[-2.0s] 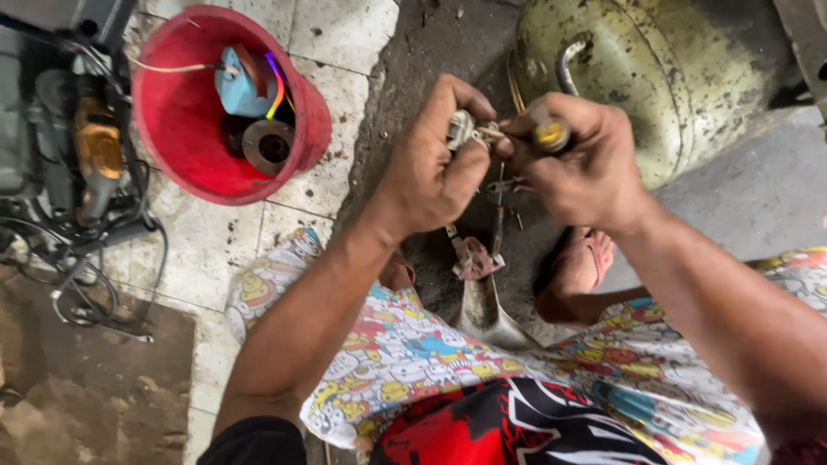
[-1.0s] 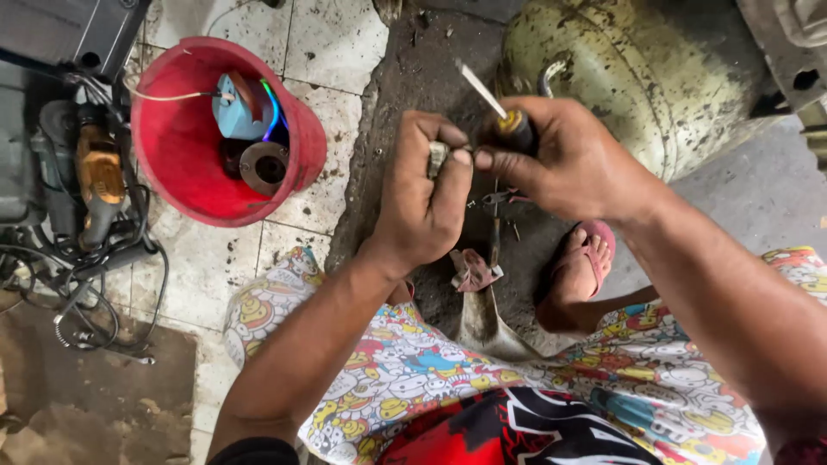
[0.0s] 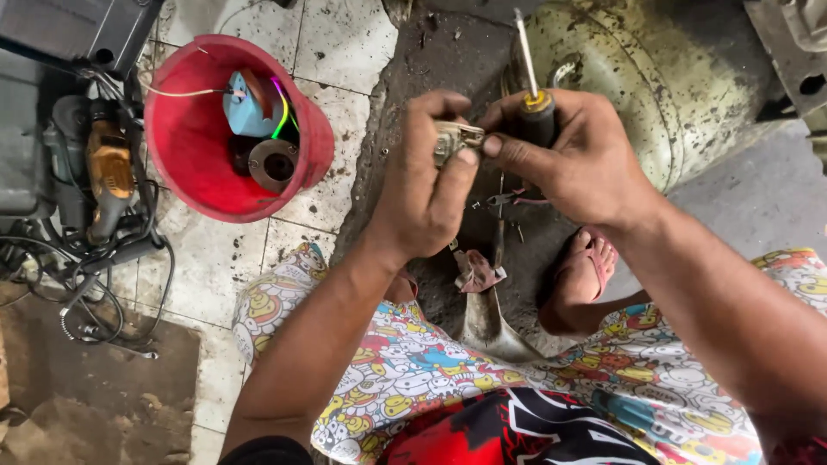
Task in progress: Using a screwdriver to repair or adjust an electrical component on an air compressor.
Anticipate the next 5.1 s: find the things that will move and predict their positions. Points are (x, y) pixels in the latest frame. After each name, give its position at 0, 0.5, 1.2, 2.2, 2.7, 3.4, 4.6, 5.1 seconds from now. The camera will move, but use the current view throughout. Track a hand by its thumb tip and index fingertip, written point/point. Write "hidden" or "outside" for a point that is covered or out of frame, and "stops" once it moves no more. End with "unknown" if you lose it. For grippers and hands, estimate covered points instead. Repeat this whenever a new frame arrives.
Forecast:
black and yellow screwdriver: (538, 110) (539, 116) (519, 120) hidden hidden (590, 175) (561, 148) (560, 141)
cream electrical plug with cord: (452, 141) (448, 143) (445, 155) hidden (425, 133) (454, 162) (464, 148) (463, 151)
left hand: (467, 153)/(466, 112) (457, 150)/(462, 140) (457, 161)/(462, 147) unknown
right hand: (481, 148)/(485, 129) (485, 152)/(489, 135) (480, 154)/(489, 158) (500, 225)/(506, 219) (484, 211)/(492, 207) (525, 187)/(524, 166) (493, 155)/(498, 146) (495, 155)/(505, 149)

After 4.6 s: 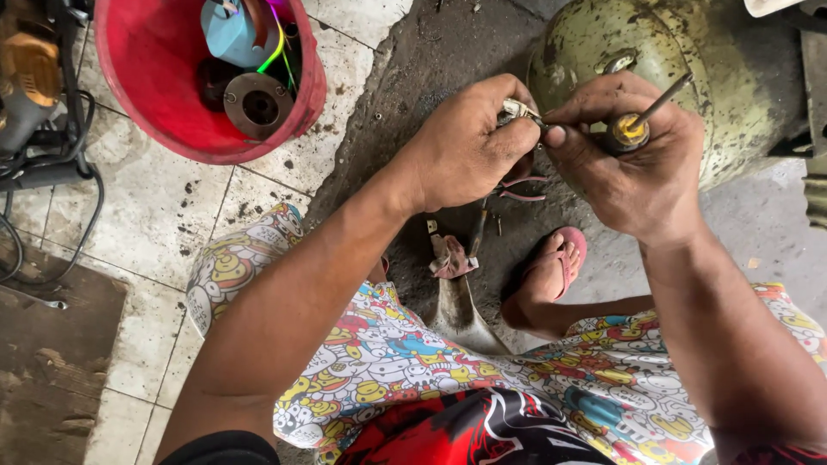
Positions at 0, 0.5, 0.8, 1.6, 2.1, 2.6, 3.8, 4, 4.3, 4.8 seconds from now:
black and yellow screwdriver: (628, 132) (624, 125) (641, 141) (624, 134) (623, 116) (641, 171) (623, 181) (627, 186) (643, 177) (625, 175)
cream electrical plug with cord: (517, 112) (518, 116) (525, 131) (534, 164) (531, 154) (525, 132) (528, 138) (528, 132) (526, 130) (517, 130)
left hand: (528, 128)/(532, 128) (542, 139)/(542, 130) (544, 151)/(545, 128) (544, 181)/(534, 145) (544, 169)/(537, 134) (540, 149)/(524, 119) (540, 154)/(523, 124) (539, 150)/(523, 112) (539, 147)/(523, 109) (529, 145)/(512, 115)
right hand: (548, 126)/(555, 117) (546, 127)/(559, 122) (555, 147)/(566, 134) (553, 171)/(563, 151) (582, 175)/(598, 120) (650, 175)/(646, 174) (640, 196)/(634, 175) (636, 219)/(662, 178) (649, 220)/(709, 170) (644, 203)/(696, 143)

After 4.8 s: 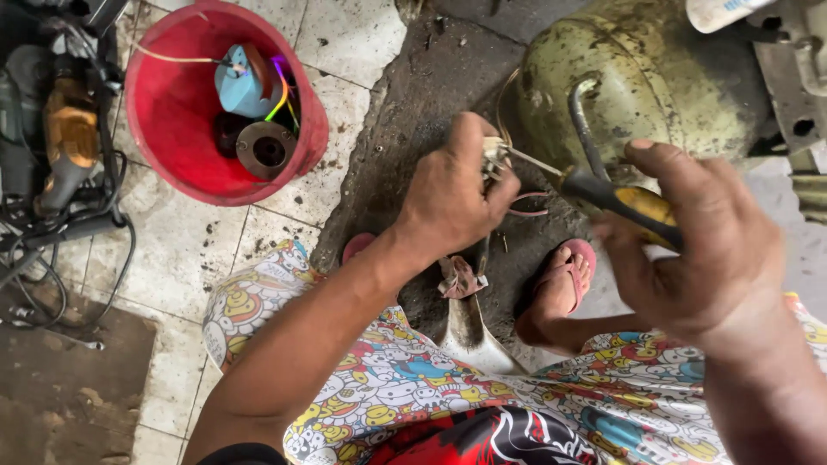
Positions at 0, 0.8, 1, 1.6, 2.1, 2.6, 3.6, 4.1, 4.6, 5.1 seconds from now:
black and yellow screwdriver: (592, 191) (609, 181) (609, 177) (591, 170) (596, 188) (591, 194) (598, 192) (598, 188) (592, 188) (604, 179)
cream electrical plug with cord: (494, 156) (492, 159) (491, 165) (489, 150) (492, 155) (487, 150) (491, 149) (482, 154) (477, 151) (486, 157)
left hand: (507, 169)/(488, 144) (506, 170)/(491, 146) (508, 176)/(492, 152) (508, 159)/(501, 120) (510, 167)/(504, 134) (511, 162)/(500, 135) (513, 159)/(504, 131) (507, 160)/(497, 130) (504, 147)/(489, 128) (507, 159)/(491, 132)
right hand: (613, 215)/(650, 158) (638, 199)/(696, 131) (637, 198)/(703, 122) (613, 199)/(611, 177) (622, 205)/(615, 192) (618, 217)/(604, 201) (615, 216)/(630, 182) (620, 226)/(680, 162) (628, 220)/(661, 161) (634, 200)/(655, 152)

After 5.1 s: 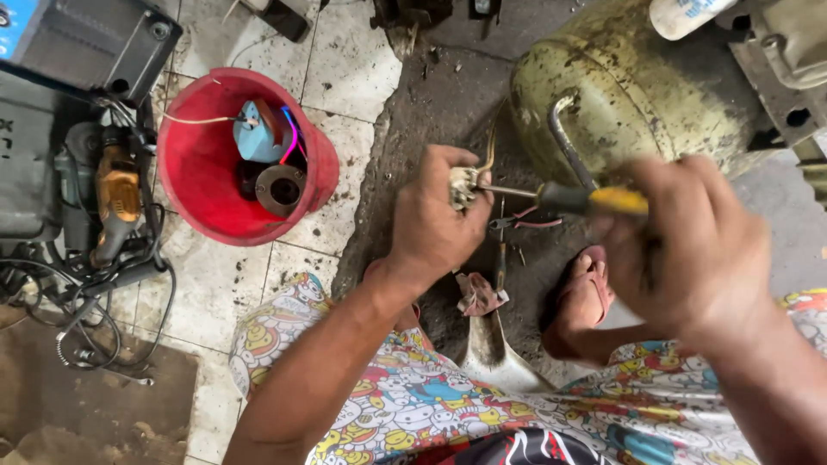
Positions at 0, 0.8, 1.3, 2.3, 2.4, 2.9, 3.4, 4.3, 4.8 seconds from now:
black and yellow screwdriver: (569, 199) (556, 155) (537, 186) (582, 259) (589, 261) (592, 235) (566, 207) (549, 234) (580, 223)
cream electrical plug with cord: (464, 186) (463, 177) (462, 189) (489, 205) (497, 209) (485, 208) (464, 192) (478, 221) (462, 194)
left hand: (485, 186)/(465, 164) (475, 188)/(478, 162) (484, 197)/(486, 185) (510, 204)/(495, 182) (515, 206)/(498, 183) (494, 200)/(484, 180) (471, 183)/(462, 168) (477, 197)/(478, 202) (495, 197)/(476, 187)
right hand: (601, 216)/(611, 170) (505, 180)/(499, 181) (504, 198)/(502, 191) (611, 284)/(607, 261) (614, 284)/(607, 260) (650, 263)/(679, 205) (599, 234)/(626, 188) (566, 268)/(560, 236) (586, 245)/(583, 222)

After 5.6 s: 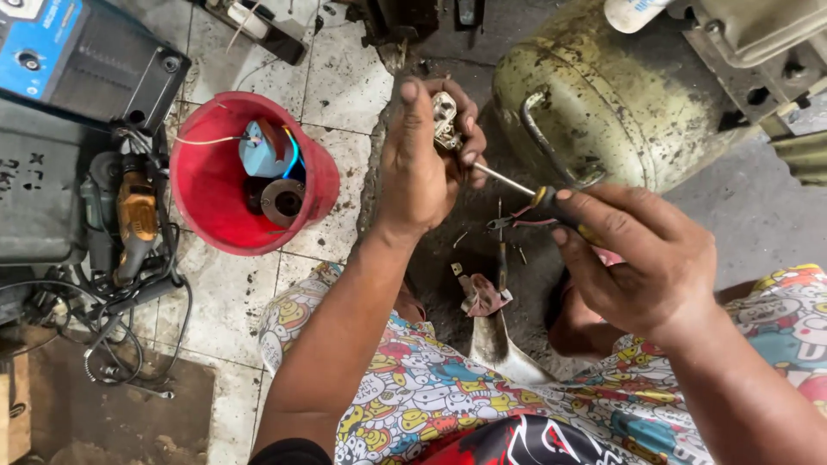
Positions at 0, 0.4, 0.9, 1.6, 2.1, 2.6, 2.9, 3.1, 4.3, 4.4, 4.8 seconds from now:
black and yellow screwdriver: (550, 203) (546, 196) (561, 193) (538, 200) (526, 201) (508, 219) (514, 228) (504, 217) (493, 233) (488, 218) (491, 240)
cream electrical plug with cord: (445, 121) (463, 131) (477, 146) (455, 152) (446, 151) (451, 163) (454, 167) (453, 169) (428, 175) (425, 174) (436, 182)
left hand: (414, 94)/(464, 106) (433, 100)/(485, 116) (452, 122)/(494, 143) (408, 128)/(468, 140) (384, 142)/(458, 144) (426, 144)/(460, 158) (429, 147)/(463, 164) (438, 148)/(458, 163) (389, 154)/(436, 159) (390, 157)/(436, 161) (407, 160)/(448, 174)
right hand: (562, 226)/(563, 205) (561, 217)/(558, 199) (602, 226)/(621, 172) (566, 225)/(590, 175) (571, 244)/(549, 210) (540, 248)/(505, 220) (539, 231)/(509, 212) (517, 253)/(511, 213) (496, 260)/(498, 221) (501, 251)/(500, 215) (501, 225)/(481, 229)

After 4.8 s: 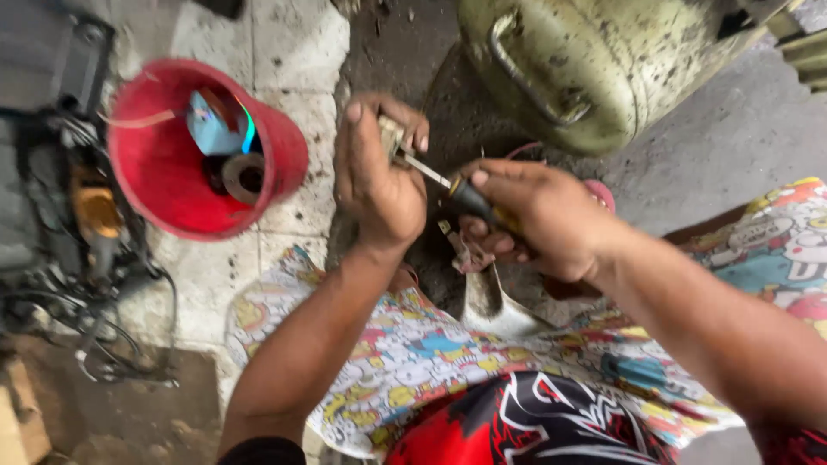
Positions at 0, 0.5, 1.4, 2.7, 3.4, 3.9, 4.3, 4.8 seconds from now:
black and yellow screwdriver: (467, 196) (444, 180) (444, 188) (457, 161) (468, 175) (468, 151) (477, 160) (468, 156)
cream electrical plug with cord: (390, 137) (382, 147) (391, 160) (379, 123) (401, 131) (392, 123) (405, 126) (407, 129)
left hand: (351, 114)/(404, 126) (337, 127)/(389, 137) (352, 147)/(403, 156) (317, 104)/(398, 107) (360, 117)/(414, 123) (344, 94)/(405, 101) (362, 100)/(417, 111) (373, 106)/(426, 119)
right hand: (476, 178)/(455, 184) (472, 196)/(445, 179) (470, 200)/(450, 187) (473, 188)/(444, 173) (480, 186)/(471, 159) (486, 168)/(465, 153) (483, 182)/(458, 167) (504, 185)/(463, 154)

